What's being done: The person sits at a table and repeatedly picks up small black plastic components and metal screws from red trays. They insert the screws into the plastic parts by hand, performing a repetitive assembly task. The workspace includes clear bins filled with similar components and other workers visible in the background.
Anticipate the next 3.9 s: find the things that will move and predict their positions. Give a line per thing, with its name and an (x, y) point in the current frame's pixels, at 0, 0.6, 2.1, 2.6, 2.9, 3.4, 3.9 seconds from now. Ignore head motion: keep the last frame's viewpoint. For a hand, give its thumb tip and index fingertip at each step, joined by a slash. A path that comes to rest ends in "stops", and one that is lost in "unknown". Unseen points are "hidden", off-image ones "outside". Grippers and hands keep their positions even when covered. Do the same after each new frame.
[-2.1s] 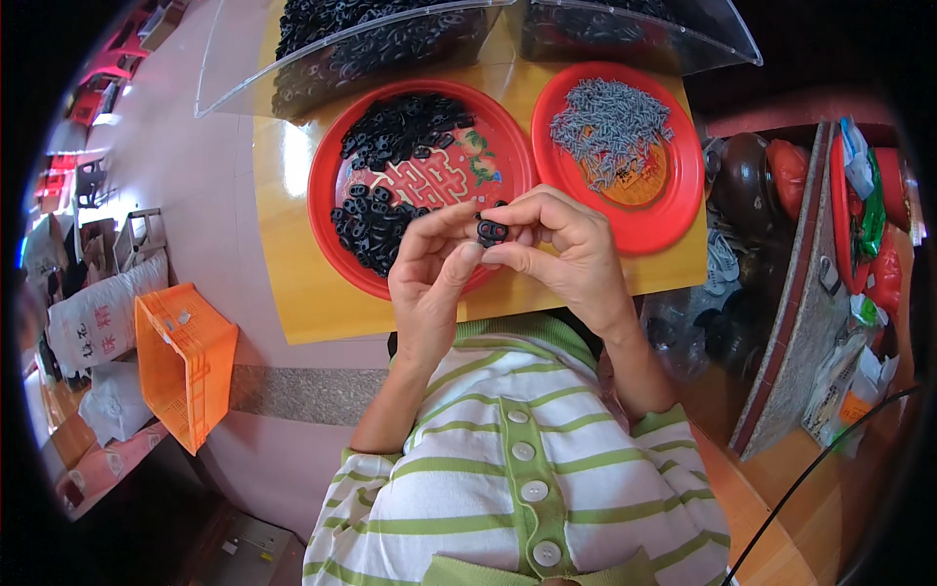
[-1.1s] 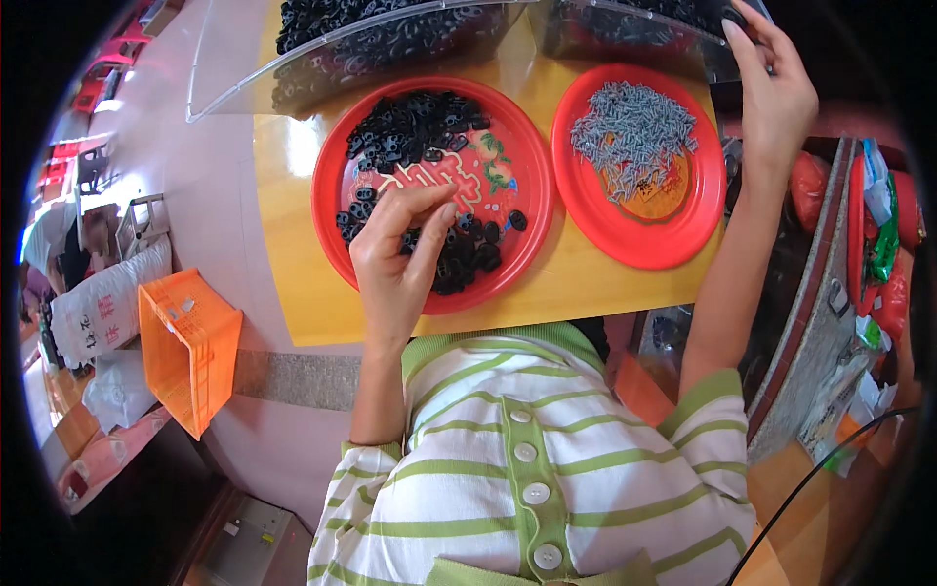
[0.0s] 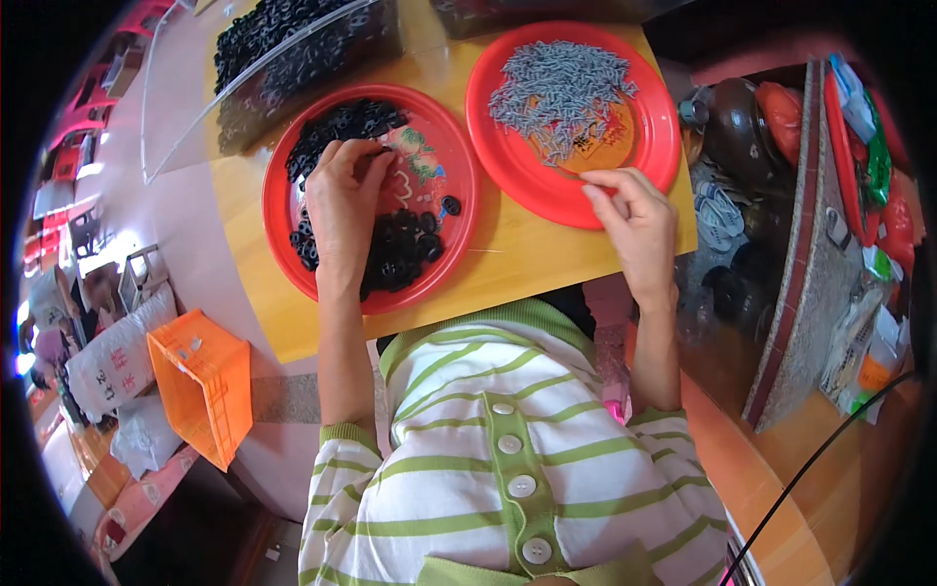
small black plastic insert: hidden (396, 170) (389, 172) (393, 170) (399, 183) (411, 212) (378, 231)
small metal screw: hidden hidden hidden (503, 193) (487, 206) (423, 225) hidden
left hand: (386, 155)/(376, 147) (396, 180)/(389, 167) (482, 202)/(492, 209) (397, 177)/(383, 164) (400, 176)/(387, 169) (411, 215)/(401, 178) (387, 226)/(384, 213)
right hand: (596, 191)/(597, 177) (559, 170)/(566, 164) (511, 211)/(505, 197) (516, 199)/(518, 192) (502, 207)/(502, 199) (443, 233)/(440, 220) (425, 242)/(422, 230)

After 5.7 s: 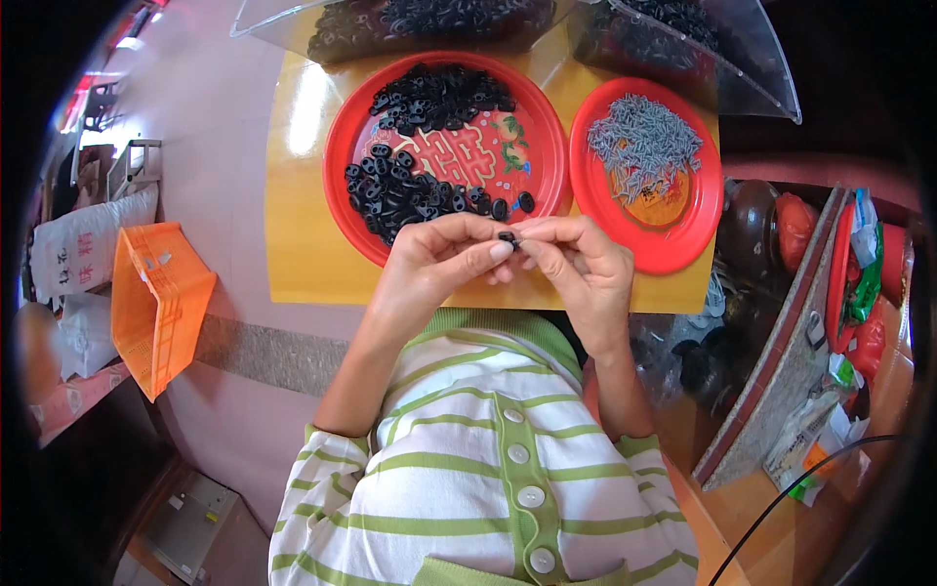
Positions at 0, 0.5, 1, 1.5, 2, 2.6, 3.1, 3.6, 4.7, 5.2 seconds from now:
small black plastic insert: (507, 239) (486, 258) (481, 254) (479, 215) (493, 217) (495, 215) (501, 222) (504, 213) hidden hidden
black oval plastic shell: (526, 202) (526, 202) (522, 203) (523, 205) (522, 212) (520, 215) (518, 217) (514, 210) (537, 226) (530, 230)
small metal screw: (517, 243) (503, 263) (497, 260) (502, 214) (509, 216) (508, 217) hidden hidden hidden hidden
left hand: (502, 245)/(510, 239) (484, 262)/(491, 260) (479, 260)/(486, 256) (479, 219)/(487, 216) (494, 218)/(497, 216) (490, 221)/(496, 220) (498, 228)/(501, 221) (497, 222)/(508, 211) (522, 239)/(526, 203) (516, 242)/(515, 222)
right hand: (533, 246)/(530, 231) (526, 263)/(519, 254) (527, 210)/(534, 196) (535, 206)/(525, 185) (536, 219)/(526, 193) (535, 221)/(524, 200) (535, 224)/(526, 204) (529, 220)/(522, 198) (535, 251)/(544, 215) (526, 253)/(534, 227)

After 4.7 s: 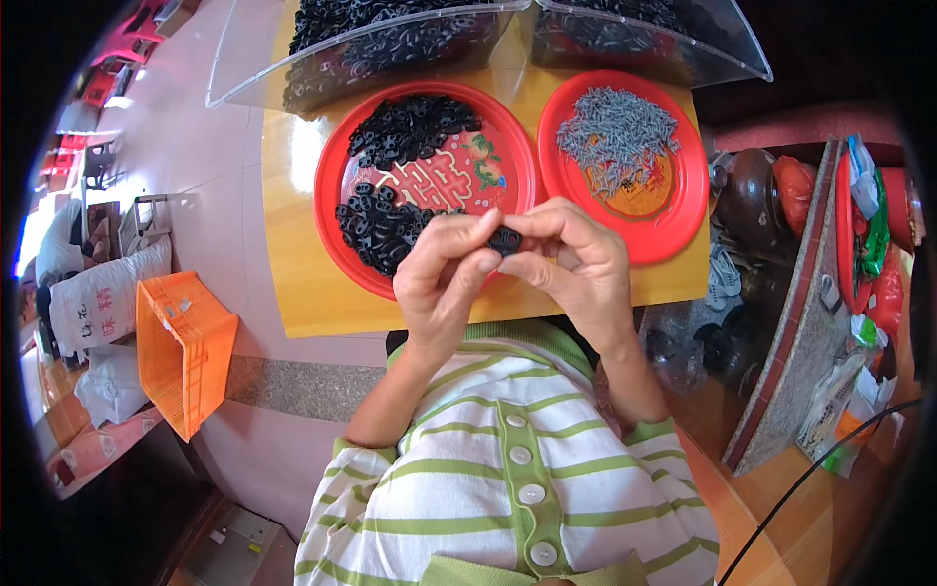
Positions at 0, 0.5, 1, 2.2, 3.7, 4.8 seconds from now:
black oval plastic shell: (504, 240) (503, 245) (681, 11) hidden hidden hidden
small black plastic insert: hidden hidden hidden (500, 221) (476, 234) (476, 229)
small metal screw: hidden hidden hidden (648, 224) hidden (485, 231)
left hand: (495, 254)/(493, 219) (494, 257)/(488, 238) (458, 147)/(464, 129) (492, 230)/(493, 209) (471, 240)/(486, 234) (471, 238)/(478, 217)
right hand: (507, 264)/(511, 227) (502, 266)/(507, 240) (674, 20)/outside (656, 225)/(665, 224) (498, 234)/(492, 222) (495, 232)/(497, 228)

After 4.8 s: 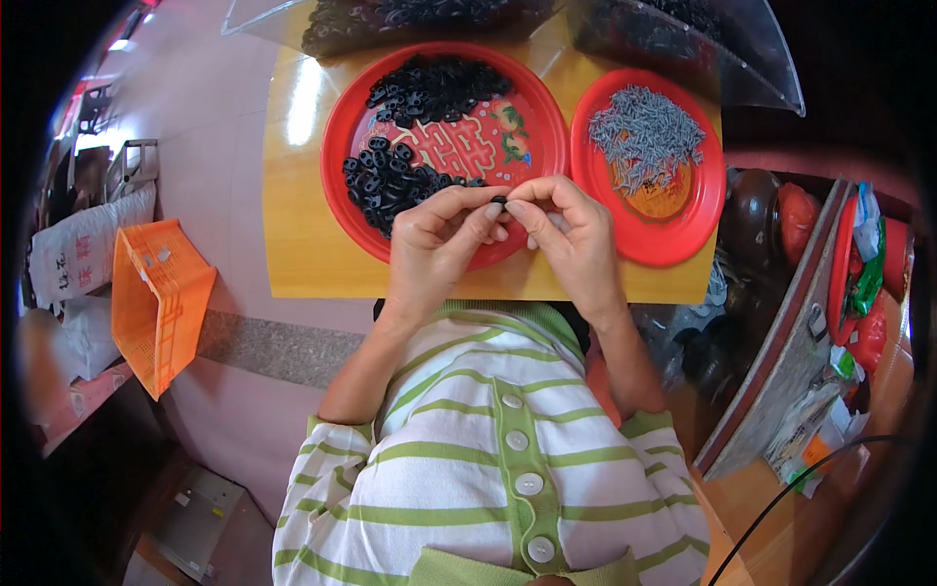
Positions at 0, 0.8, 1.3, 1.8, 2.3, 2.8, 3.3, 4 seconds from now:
small black plastic insert: (499, 202) (447, 211) (464, 205) (481, 199) (485, 174) (484, 172) (492, 173) (502, 177)
small metal screw: (508, 207) (463, 211) (479, 205) (495, 199) (499, 173) (496, 173) hidden hidden
left hand: (493, 211)/(502, 190) (440, 218)/(451, 200) unknown
right hand: (519, 209)/(520, 204) (512, 211)/(510, 195) (513, 203)/(515, 186) (533, 168)/(531, 164) (530, 170)/(530, 158) (521, 173)/(525, 162) (521, 180)/(520, 166) (529, 185)/(526, 168)

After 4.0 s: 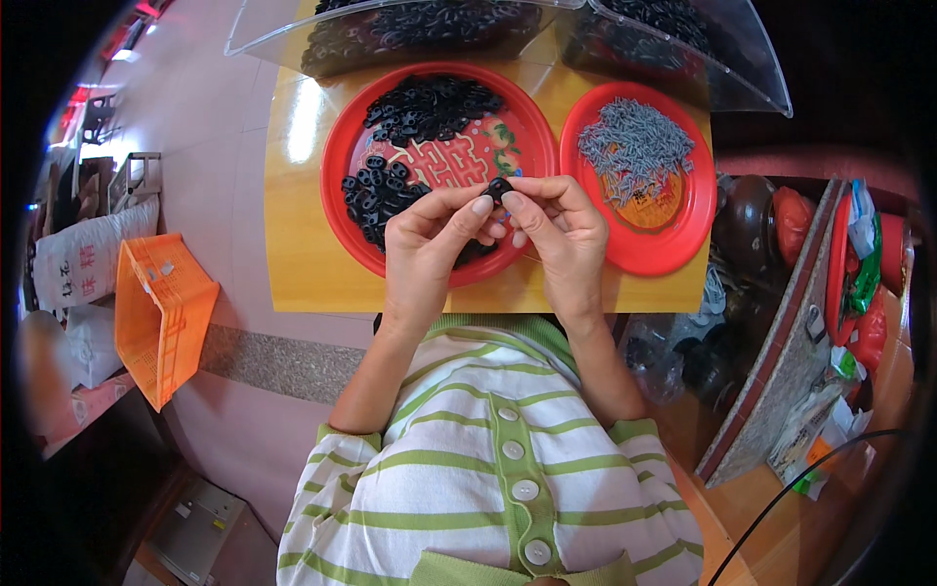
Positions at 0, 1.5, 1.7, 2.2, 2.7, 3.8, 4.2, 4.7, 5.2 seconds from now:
black oval plastic shell: (501, 189) (503, 198) (507, 208) (509, 230) hidden hidden hidden hidden hidden
small black plastic insert: hidden hidden hidden hidden hidden (456, 134) (501, 204) (509, 220) (509, 217)
small metal screw: hidden hidden hidden hidden hidden hidden (612, 205) (609, 200) (533, 214)
left hand: (481, 203)/(489, 192) (474, 204)/(489, 185) (491, 221)/(492, 186) (496, 242)/(496, 217) (404, 168)/(405, 148) (451, 142)/(448, 136) (487, 205)/(497, 199) (495, 223)/(507, 208) (496, 222)/(509, 213)
right hand: (518, 200)/(515, 184) (499, 225)/(514, 185) (506, 236)/(514, 198) (508, 252)/(511, 225) (678, 89)/(691, 72) (639, 228)/(639, 219) (622, 216)/(629, 209) (621, 206)/(619, 200) (549, 216)/(545, 200)

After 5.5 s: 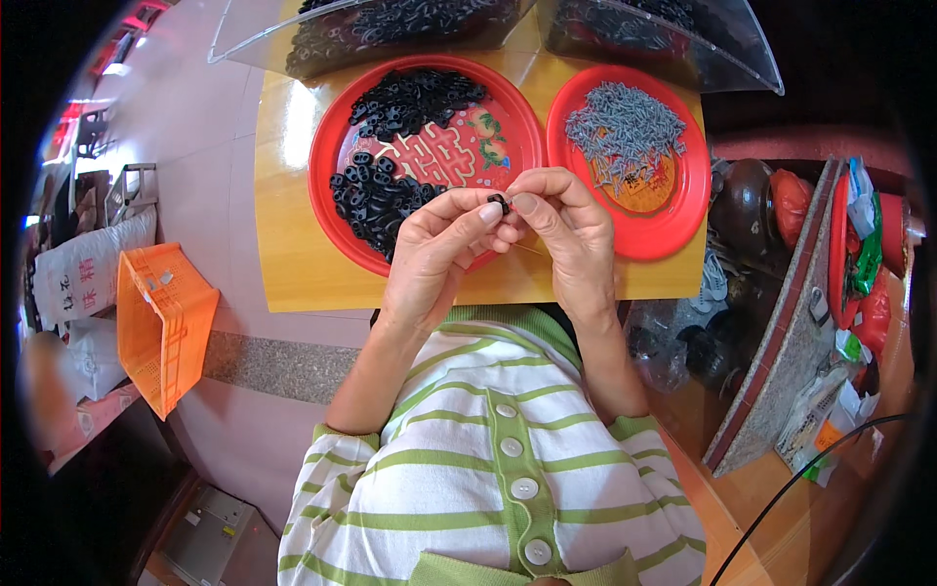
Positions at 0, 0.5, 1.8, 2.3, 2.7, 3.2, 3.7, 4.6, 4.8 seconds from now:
small black plastic insert: (498, 204) (499, 200) (458, 258) (458, 261) (465, 264) (455, 258) (457, 260) (443, 194) (452, 192)
small metal screw: (509, 201) (508, 204) (473, 263) (472, 265) (480, 268) (469, 261) (471, 262) (459, 196) (466, 195)
black oval plastic shell: hidden hidden hidden (384, 163) (403, 169) (427, 176) (467, 174) (477, 187) (481, 189)
left hand: (485, 208)/(498, 198) (491, 204)/(502, 197) (453, 263)/(458, 256) (454, 272)/(456, 263) (460, 273)/(463, 267) (453, 266)/(456, 261) (453, 266)/(457, 259) (440, 202)/(445, 196) (449, 198)/(454, 192)
right hand: (524, 201)/(521, 189) (519, 203)/(517, 192) (448, 177)/(449, 169) (384, 148)/(384, 143) (380, 152)/(378, 141) (438, 179)/(431, 167) (481, 167)/(472, 158) (492, 189)/(478, 167) (497, 195)/(480, 170)

